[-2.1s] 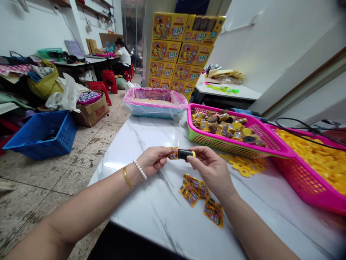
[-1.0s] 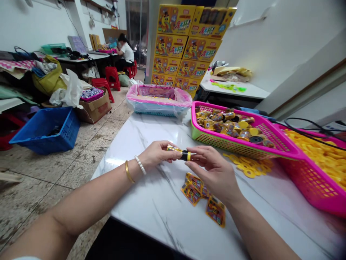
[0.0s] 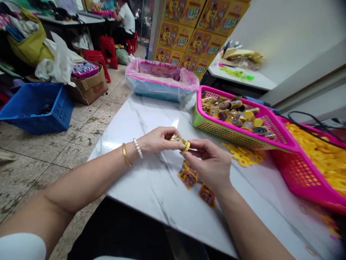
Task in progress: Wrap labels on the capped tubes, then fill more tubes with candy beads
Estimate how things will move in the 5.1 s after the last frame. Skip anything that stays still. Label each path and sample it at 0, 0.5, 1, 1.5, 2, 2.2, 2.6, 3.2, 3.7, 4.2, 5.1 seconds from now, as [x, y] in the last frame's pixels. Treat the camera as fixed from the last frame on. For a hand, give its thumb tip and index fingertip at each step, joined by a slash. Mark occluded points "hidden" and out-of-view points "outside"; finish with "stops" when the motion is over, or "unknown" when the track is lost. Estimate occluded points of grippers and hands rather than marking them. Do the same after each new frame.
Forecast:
black tube with yellow cap and label: [182, 143] [182, 144] [184, 147] [176, 151] [180, 149] [177, 146] [251, 109] hidden hidden hidden hidden
pink and green basket of labeled tubes: [240, 121] [240, 121] [240, 121] [240, 121] [240, 121] [240, 121] [240, 121] [240, 121] [240, 121] [241, 109] [237, 111]
left hand: [190, 148]/[182, 145] [193, 146]/[184, 144] [190, 134]/[182, 149] [190, 132]/[175, 150] [189, 134]/[179, 152] [187, 131]/[181, 151] [191, 145]/[180, 149] [195, 151]/[181, 153] [195, 153]/[182, 154] [194, 155]/[182, 155] [184, 140]/[175, 146]
right hand: [184, 151]/[188, 146] [184, 148]/[186, 150] [188, 149]/[189, 146] [182, 154]/[182, 152] [180, 154]/[181, 144] [179, 155]/[176, 149] [246, 112]/[258, 96] [212, 110]/[221, 100] [250, 131]/[238, 136] [249, 108]/[241, 111] [293, 96]/[296, 96]

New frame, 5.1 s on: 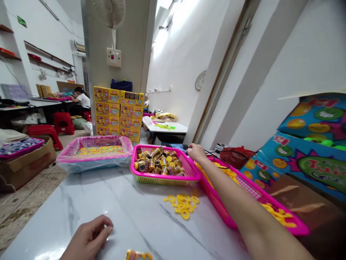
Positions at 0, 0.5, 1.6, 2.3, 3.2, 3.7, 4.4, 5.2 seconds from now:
bunch of yellow printed labels: [139, 256] [139, 256] [139, 256] [139, 256] [139, 256] [139, 256] outside outside
pink and green basket of labeled tubes: [163, 165] [163, 165] [162, 164] [160, 158] stops
left hand: [115, 223]/[112, 233] [115, 221]/[113, 233] [114, 222]/[113, 231] [114, 224]/[113, 233] [111, 232]/[110, 230] [111, 230]/[110, 224] outside/[117, 239] [117, 257]/[117, 246]

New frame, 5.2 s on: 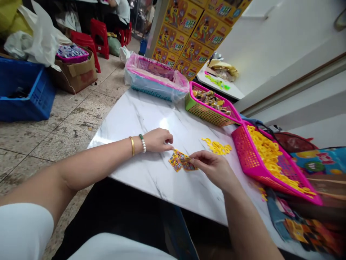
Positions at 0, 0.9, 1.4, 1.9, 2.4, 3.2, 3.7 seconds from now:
bunch of yellow printed labels: [182, 161] [180, 163] [178, 159] [178, 158] [192, 159] [203, 166] [246, 187]
left hand: [172, 149]/[170, 145] [172, 150]/[171, 146] [175, 164]/[167, 156] [173, 163]/[168, 153] [174, 158]/[172, 148] [173, 155]/[173, 151] [180, 150]/[176, 144]
right hand: [187, 161]/[188, 160] [185, 163]/[185, 160] [179, 162]/[186, 159] [176, 162]/[182, 157] [195, 160]/[193, 159] [206, 168]/[206, 163] [257, 194]/[265, 191]

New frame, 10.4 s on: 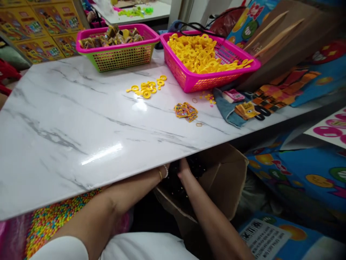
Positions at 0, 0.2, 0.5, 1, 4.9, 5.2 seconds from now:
handful of black tubes: hidden [193, 169] [222, 189] [104, 211] [53, 220] [53, 220]

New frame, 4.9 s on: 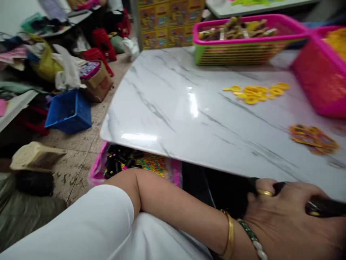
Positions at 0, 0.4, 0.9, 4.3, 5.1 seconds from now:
plastic-lined basket of candy beads: [138, 165] [138, 165] [138, 165] [138, 165] [143, 175]
handful of black tubes: hidden [149, 178] [113, 166] hidden hidden

